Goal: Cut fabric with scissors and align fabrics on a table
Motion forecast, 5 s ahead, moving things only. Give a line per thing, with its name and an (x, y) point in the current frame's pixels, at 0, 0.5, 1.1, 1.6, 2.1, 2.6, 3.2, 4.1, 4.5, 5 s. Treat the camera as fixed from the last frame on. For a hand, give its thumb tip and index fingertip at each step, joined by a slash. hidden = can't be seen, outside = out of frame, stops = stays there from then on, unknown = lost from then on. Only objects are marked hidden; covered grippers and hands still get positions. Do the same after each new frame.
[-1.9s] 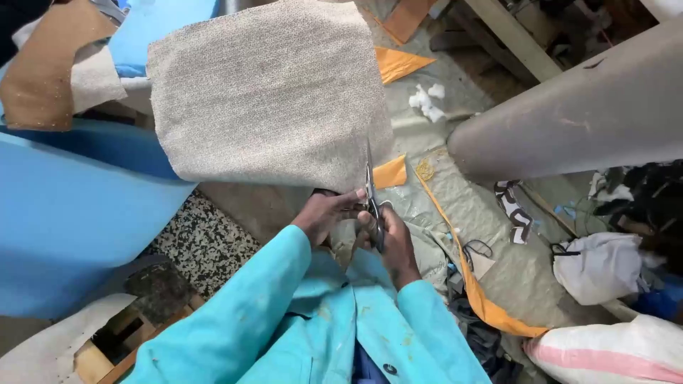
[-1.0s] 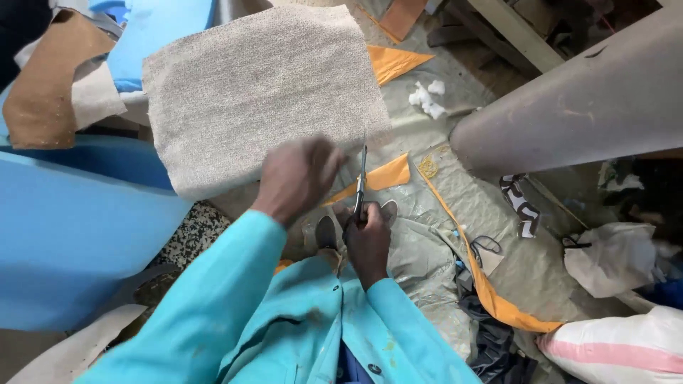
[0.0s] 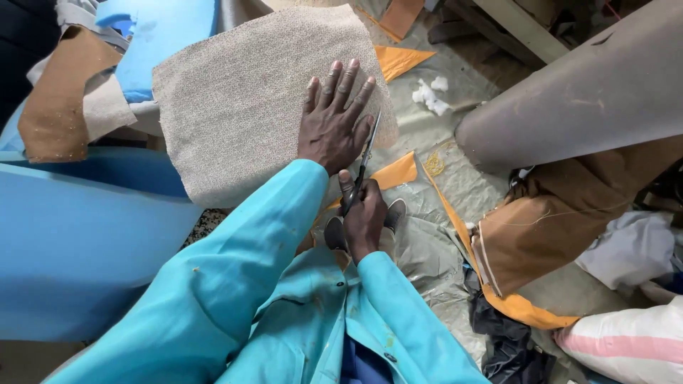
black-handled metal scissors: (362, 166) (367, 162) (378, 149) (380, 148) (382, 151) (384, 137) (374, 154) (363, 172) (361, 164) (377, 186)
left hand: (372, 116)/(374, 78) (372, 117)/(374, 78) (373, 116)/(375, 77) (373, 117)/(375, 78) (367, 106)/(363, 66) (370, 107)/(363, 67) (366, 106)/(361, 67) stops
right hand: (343, 172)/(357, 201) (352, 159)/(360, 189) (363, 153)/(375, 178) (361, 159)/(377, 184) (364, 162)/(387, 181) (364, 149)/(386, 173) (353, 166)/(371, 184) (339, 189)/(358, 210) (339, 172)/(352, 195) (363, 185)/(356, 203)

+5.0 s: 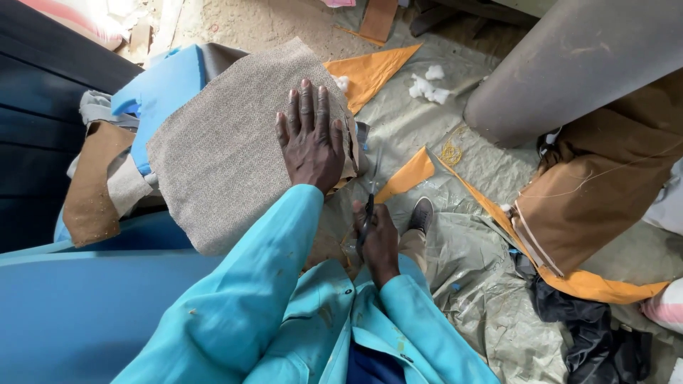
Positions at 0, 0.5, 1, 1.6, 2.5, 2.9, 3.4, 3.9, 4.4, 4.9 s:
black-handled metal scissors: (371, 196) (357, 172) (361, 144) (355, 132) (358, 119) (365, 127) (364, 114) (355, 94) (355, 106) (366, 110)
beige woven fabric piece: (248, 143) (247, 144) (245, 144) (242, 147) (245, 145) (247, 146) (244, 147) (247, 147) (247, 146) (263, 135)
left hand: (337, 120)/(323, 88) (337, 120)/(321, 87) (341, 120)/(323, 87) (342, 122)/(325, 88) (343, 112)/(320, 74) (343, 112)/(319, 76) (345, 112)/(318, 75) (346, 110)/(317, 74) (263, 122)/(199, 101) (217, 154)/(217, 162)
right hand: (356, 200)/(357, 218) (340, 191)/(361, 203) (347, 160)/(374, 176) (339, 149)/(368, 164) (346, 140)/(388, 147) (359, 149)/(386, 161) (358, 141)/(384, 145) (352, 114)/(378, 119) (331, 114)/(360, 125) (335, 112)/(358, 112)

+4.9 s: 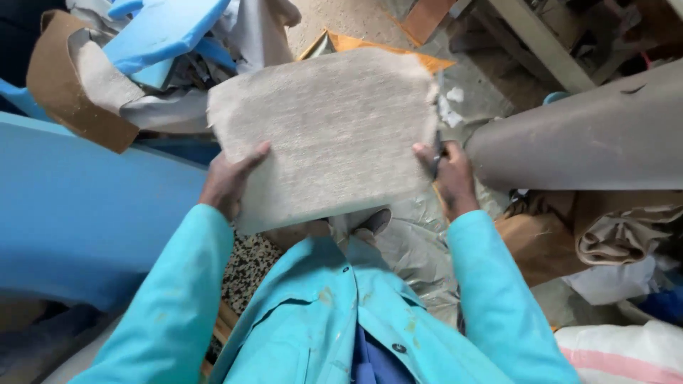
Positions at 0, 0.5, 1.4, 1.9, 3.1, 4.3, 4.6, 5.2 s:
black-handled metal scissors: (437, 153) (486, 222) (457, 260) (487, 228) (506, 217) (497, 220) (505, 232) (516, 214)
beige woven fabric piece: (326, 137) (437, 121) (445, 115) (447, 119) (443, 121) (440, 125) (442, 126) (436, 117)
left hand: (275, 143)/(259, 142) (395, 79)/(385, 56) (503, 181)/(518, 140) (500, 188)/(516, 144) (501, 191)/(514, 148) (503, 172)/(518, 139) (505, 173)/(521, 138) (507, 177)/(520, 137)
right hand: (410, 144)/(424, 147) (464, 198)/(470, 209) (438, 269)/(430, 278) (471, 231)/(456, 248) (493, 221)/(482, 238) (478, 227)/(472, 247) (490, 244)/(481, 260) (500, 220)/(498, 241)

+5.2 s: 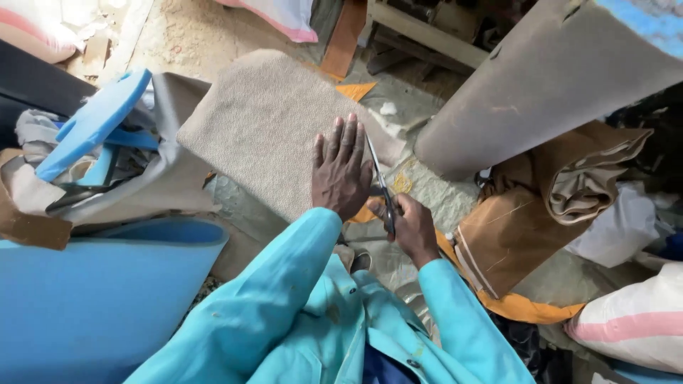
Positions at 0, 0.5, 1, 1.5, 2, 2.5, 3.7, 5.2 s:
black-handled metal scissors: (384, 192) (386, 189) (386, 177) (385, 159) (390, 164) (387, 158) (374, 135) (361, 119)
left hand: (373, 162)/(363, 125) (372, 162)/(357, 123) (369, 162)/(354, 120) (365, 143)/(340, 110) (366, 141)/(340, 108) (366, 143)/(340, 109) (368, 146)/(336, 110) (342, 111)/(306, 87)
right hand: (367, 202)/(383, 223) (373, 203)/(391, 217) (380, 199)/(402, 212) (376, 180)/(404, 187) (380, 188)/(407, 192) (383, 181)/(403, 189) (370, 151)/(393, 160) (357, 136)/(379, 144)

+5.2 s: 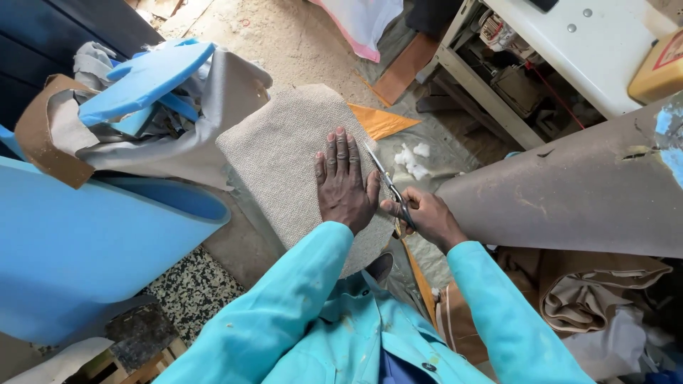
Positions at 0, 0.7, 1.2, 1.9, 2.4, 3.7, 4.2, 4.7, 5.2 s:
black-handled metal scissors: (392, 188) (386, 178) (381, 175) (383, 174) (383, 177) (371, 153) (371, 152) (368, 145) (360, 128)
left hand: (377, 171)/(352, 137) (376, 174)/(352, 138) (353, 145)/(330, 114) stops
right hand: (381, 204)/(399, 215) (379, 204)/(397, 209) (371, 193)/(393, 203) (372, 191)/(399, 205) (373, 198)/(399, 205) (361, 171)/(384, 179) (363, 171)/(388, 181) (365, 168)/(385, 175) (356, 147)/(379, 155)

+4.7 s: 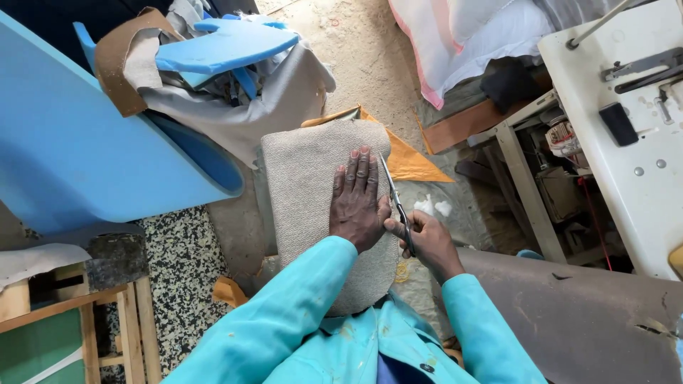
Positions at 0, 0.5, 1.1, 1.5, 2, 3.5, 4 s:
black-handled metal scissors: (397, 203) (397, 186) (406, 240) (398, 239) (400, 243) (393, 217) (395, 204)
right hand: (384, 224)/(400, 236) (385, 202)/(403, 217) (395, 266)/(413, 274) (385, 268)/(412, 280) (380, 266)/(405, 278) (379, 232)/(401, 248) (380, 221)/(402, 234)

